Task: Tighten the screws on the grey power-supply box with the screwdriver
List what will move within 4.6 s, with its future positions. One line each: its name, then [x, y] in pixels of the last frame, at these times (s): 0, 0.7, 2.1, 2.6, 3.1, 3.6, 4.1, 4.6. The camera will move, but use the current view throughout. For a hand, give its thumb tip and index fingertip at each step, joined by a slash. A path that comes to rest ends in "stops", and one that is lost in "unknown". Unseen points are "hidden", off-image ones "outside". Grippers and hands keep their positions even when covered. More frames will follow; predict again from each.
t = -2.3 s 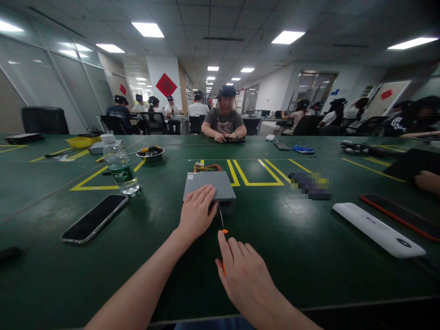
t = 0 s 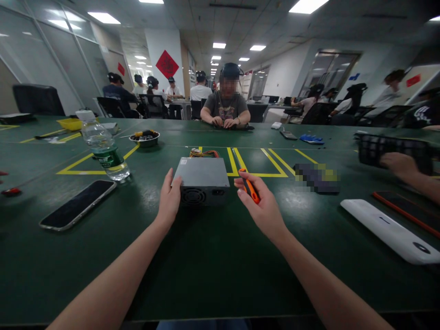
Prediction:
orange and black screwdriver: [250, 187] [243, 242] [243, 237] [240, 240] stops
right hand: [241, 191]/[240, 176] [239, 246]/[239, 232] [241, 238]/[242, 234] [233, 238]/[241, 229] [232, 242]/[236, 228] [233, 241]/[234, 226] stops

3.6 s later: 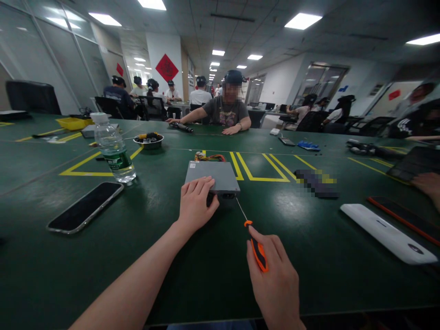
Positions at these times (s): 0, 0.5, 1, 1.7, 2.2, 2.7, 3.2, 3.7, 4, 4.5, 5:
orange and black screwdriver: [256, 243] [253, 242] [254, 242] [253, 242] [258, 241] [262, 239] [260, 242] [244, 241] [244, 241] [244, 240] [238, 239]
right hand: [251, 243]/[249, 229] [251, 244]/[246, 230] [252, 244]/[247, 230] [250, 244]/[250, 227] [251, 242]/[254, 229] [254, 237]/[256, 226] [255, 243]/[254, 228] [239, 242]/[238, 227] [239, 242]/[238, 226] [239, 240]/[238, 227] [235, 241]/[235, 231]

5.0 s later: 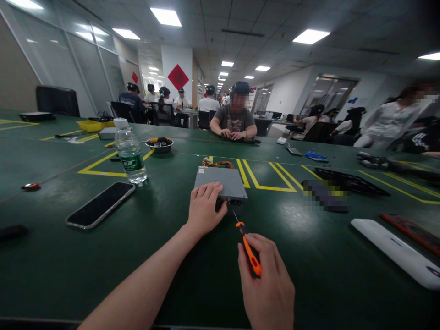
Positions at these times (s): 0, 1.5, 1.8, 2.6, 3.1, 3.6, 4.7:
right hand: [244, 247]/[244, 237] [256, 245]/[255, 233] [240, 253]/[235, 241] [238, 243]/[242, 230] [240, 241]/[243, 230] [239, 243]/[243, 232] [236, 244]/[242, 227]

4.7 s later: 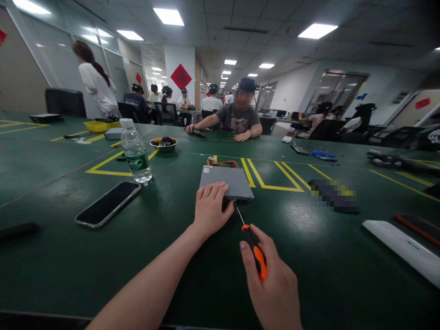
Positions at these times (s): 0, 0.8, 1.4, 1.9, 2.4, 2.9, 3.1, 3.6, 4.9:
orange and black screwdriver: [254, 248] [274, 257] [271, 257] [274, 252] [272, 252] [269, 253] [269, 253] [270, 252] [281, 243]
right hand: [245, 245]/[250, 228] [265, 255]/[260, 235] [266, 256]/[260, 237] [271, 252]/[268, 238] [269, 250]/[267, 239] [265, 251]/[265, 244] [262, 252]/[267, 246] [264, 254]/[264, 238] [277, 241]/[280, 234]

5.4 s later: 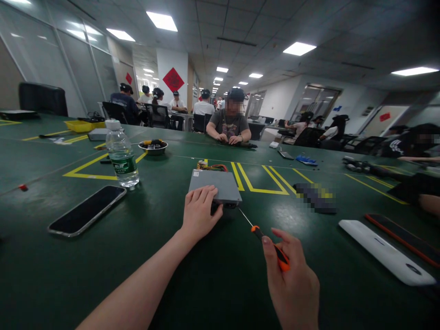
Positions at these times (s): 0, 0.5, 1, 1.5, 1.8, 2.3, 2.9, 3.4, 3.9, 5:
orange and black screwdriver: [268, 246] [264, 246] [262, 248] [260, 252] [263, 254] [253, 257] [249, 256] [242, 253] [247, 250] [243, 254]
right hand: [265, 241]/[272, 233] [259, 245]/[266, 241] [260, 250]/[259, 247] [256, 251]/[256, 243] [259, 253]/[256, 246] [249, 254]/[246, 242] [243, 256]/[241, 244] [235, 252]/[236, 239] [239, 247]/[238, 240] [235, 251]/[239, 239]

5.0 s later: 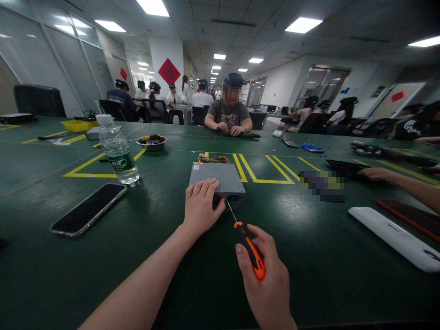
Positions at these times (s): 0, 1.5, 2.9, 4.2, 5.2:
orange and black screwdriver: [248, 247] [249, 248] [248, 249] [249, 247] [285, 203]
left hand: [221, 198]/[221, 184] [221, 198]/[221, 185] [222, 197]/[221, 185] [222, 197]/[221, 184] [210, 192]/[210, 173]
right hand: [240, 246]/[244, 233] [243, 247]/[243, 233] [244, 248]/[242, 232] [243, 243]/[245, 230] [273, 204]/[277, 194]

